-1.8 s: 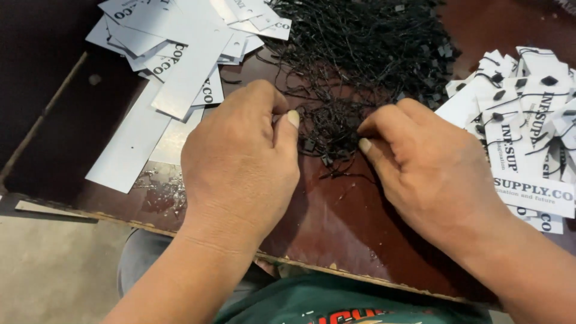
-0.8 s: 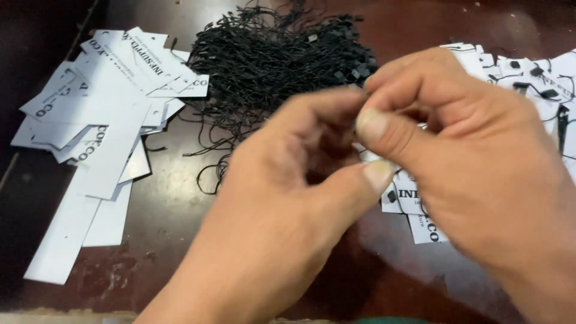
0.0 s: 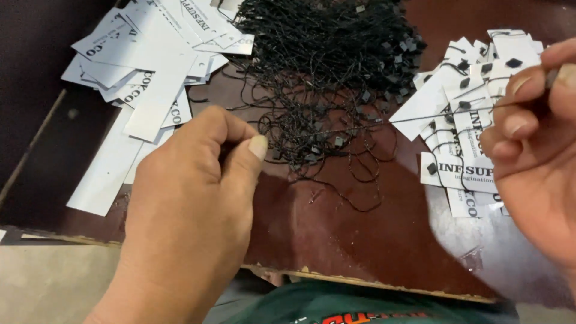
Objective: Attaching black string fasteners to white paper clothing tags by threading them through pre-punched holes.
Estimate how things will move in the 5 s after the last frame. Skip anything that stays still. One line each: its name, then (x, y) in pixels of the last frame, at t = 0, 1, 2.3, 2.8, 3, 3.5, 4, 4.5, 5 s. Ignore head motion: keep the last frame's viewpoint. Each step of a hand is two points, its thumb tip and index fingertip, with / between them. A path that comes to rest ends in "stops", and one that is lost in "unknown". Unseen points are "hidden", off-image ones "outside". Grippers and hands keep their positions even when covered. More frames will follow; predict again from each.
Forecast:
white paper clothing tag: (158, 95) (158, 95) (345, 162) (403, 206) (418, 200) (400, 216) (365, 175) (371, 172) (375, 163)
black string fastener: (396, 121) (349, 170) (361, 142) (362, 148) (369, 144) (359, 145) (271, 108) (341, 141) (356, 118)
left hand: (254, 144)/(257, 161) (348, 149)/(338, 196) (339, 190)/(363, 133) (347, 151)/(350, 151) (353, 148)/(351, 150) (350, 144)/(332, 152) (147, 98)/(158, 68) (322, 154)/(319, 158) (341, 132)/(345, 150)
right hand: (550, 86)/(551, 62) (348, 175)/(352, 169) (363, 138)/(369, 144) (362, 138)/(361, 147) (371, 137)/(365, 147) (364, 159)/(355, 155) (360, 139)/(360, 138) (381, 138)/(385, 118) (367, 146)/(362, 126)

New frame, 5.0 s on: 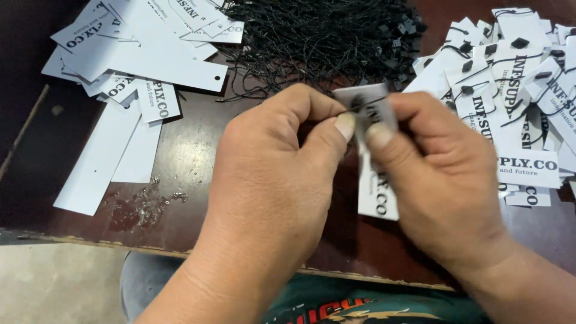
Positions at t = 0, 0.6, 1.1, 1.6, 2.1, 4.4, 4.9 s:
white paper clothing tag: (375, 153) (367, 100) (391, 110) (377, 110) (411, 119) hidden (537, 37)
black string fastener: (355, 105) (361, 85) (375, 92) (361, 87) (404, 78) hidden hidden
left hand: (339, 120)/(343, 140) (350, 107)/(345, 120) (354, 115)/(355, 120) (353, 106)/(358, 104) (338, 118)/(330, 98) (264, 126)/(247, 88) (268, 129)/(252, 97)
right hand: (366, 136)/(361, 114) (385, 102)/(375, 83) (412, 83)/(418, 67) (389, 133)/(400, 83) (413, 90)/(394, 84) (400, 75)/(390, 55) (355, 94)/(355, 76)

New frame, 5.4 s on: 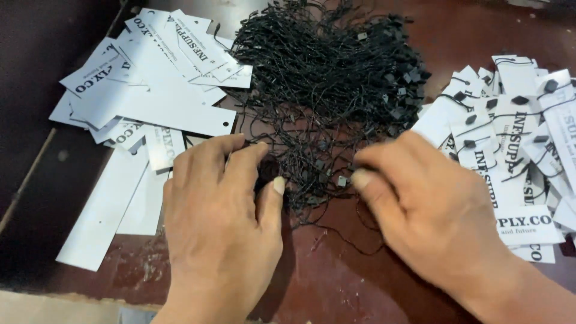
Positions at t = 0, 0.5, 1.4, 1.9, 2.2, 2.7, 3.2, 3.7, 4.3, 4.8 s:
black string fastener: hidden hidden (337, 178) (339, 182) (343, 182) (356, 181) (347, 175) (355, 177) (353, 183) (357, 180)
left hand: (276, 186)/(262, 149) (283, 188)/(276, 156) (286, 189)/(275, 161) (285, 190)/(276, 163) (285, 189)/(277, 163) (342, 177)/(356, 173) (325, 165)/(325, 179) (341, 186)/(339, 183) (342, 167)/(344, 188) (347, 169)/(349, 194)
right hand: (357, 176)/(356, 159) (326, 208)/(324, 182) (355, 188)/(345, 174) (355, 189)/(347, 178) (361, 184)/(350, 179) (363, 189)/(367, 179) (360, 185)/(359, 176) (369, 181)/(369, 171) (355, 191)/(360, 178) (365, 186)/(366, 181)

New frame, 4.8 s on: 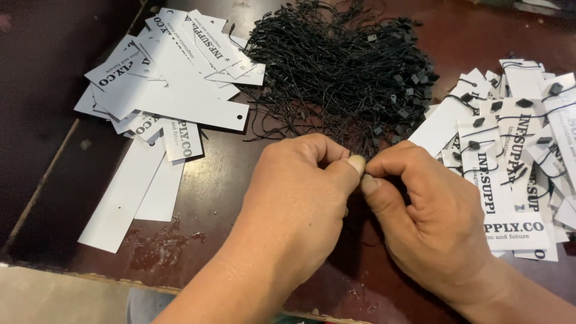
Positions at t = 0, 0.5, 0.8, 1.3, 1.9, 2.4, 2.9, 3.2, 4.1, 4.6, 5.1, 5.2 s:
white paper clothing tag: (193, 106) (193, 106) (193, 106) (193, 106) (193, 106) (193, 106) (193, 106) (193, 106) (193, 106) (216, 102) (379, 168) (383, 172)
black string fastener: (364, 173) (371, 159) (382, 159) (442, 131) (442, 136) (482, 144) (435, 179) (409, 198) (384, 223) (383, 225) (402, 243) (408, 247)
left hand: (355, 162)/(355, 185) (353, 159)/(356, 119) (376, 174)/(394, 161) (369, 165)/(353, 160) (332, 164)/(333, 173) (360, 130)/(361, 135) (478, 184)/(457, 188) (403, 203)/(387, 232) (229, 125)/(218, 106) (203, 103)/(193, 109) (380, 190)/(384, 137) (387, 197)/(396, 141)
right hand: (371, 179)/(372, 175) (392, 163)/(379, 153) (401, 157)/(387, 152) (519, 89)/(494, 86) unknown

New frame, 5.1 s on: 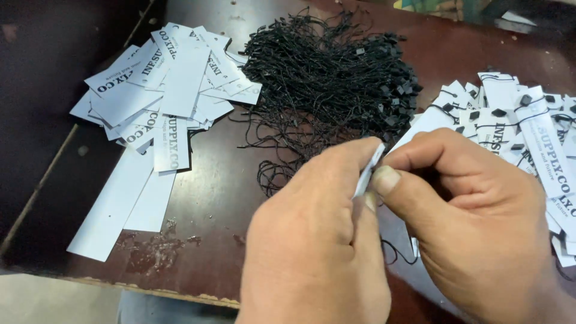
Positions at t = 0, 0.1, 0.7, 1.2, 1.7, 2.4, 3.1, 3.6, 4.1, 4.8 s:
white paper clothing tag: (367, 171) (372, 175) (383, 187) (389, 238) (388, 247) (366, 233) (386, 252) (382, 249) (392, 183) (418, 215)
black string fastener: (392, 243) (397, 247) (406, 246) (409, 246) (409, 247) (408, 239) (392, 189) (397, 174) (402, 157) (401, 173)
left hand: (368, 192)/(371, 143) (375, 198)/(383, 146) (391, 201)/(405, 159) (426, 145)/(437, 110) (421, 161)/(434, 136) (392, 143)/(414, 133) (376, 187)/(385, 193) (373, 197)/(352, 221) (267, 15)/(267, 35) (390, 199)/(374, 203)
right hand: (381, 174)/(381, 176) (386, 171)/(387, 176) (392, 171)/(401, 172) (395, 170)/(404, 171) (403, 173)/(413, 176) (400, 163)/(411, 167) (381, 186)/(389, 186) (390, 211)/(376, 199) (433, 158)/(430, 159) (403, 193)/(406, 144)

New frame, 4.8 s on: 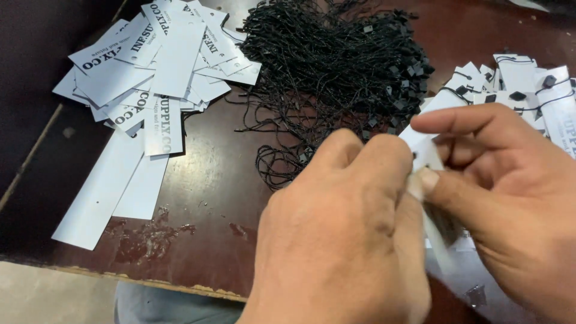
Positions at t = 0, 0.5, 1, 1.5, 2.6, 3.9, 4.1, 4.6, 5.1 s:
white paper clothing tag: (434, 202) (452, 185) (446, 206) (421, 179) (445, 185) (453, 205) (435, 226) (470, 181) (508, 152)
black string fastener: (415, 157) (413, 150) (422, 160) (422, 154) (433, 162) (448, 171) (426, 181) (462, 148) (500, 100)
left hand: (403, 184)/(385, 190) (400, 183)/(406, 191) (430, 198)/(416, 215) (412, 188)/(406, 198) (413, 196)/(403, 199) (395, 203)/(384, 206) (403, 199)/(391, 200) (407, 185)/(402, 188) (240, 149)/(242, 136)
right hand: (415, 180)/(419, 128) (454, 163)/(446, 143) (468, 151)/(435, 169) (414, 196)/(432, 158) (455, 167)/(438, 153) (442, 181)/(441, 152) (432, 184)/(418, 168) (481, 153)/(483, 142) unknown

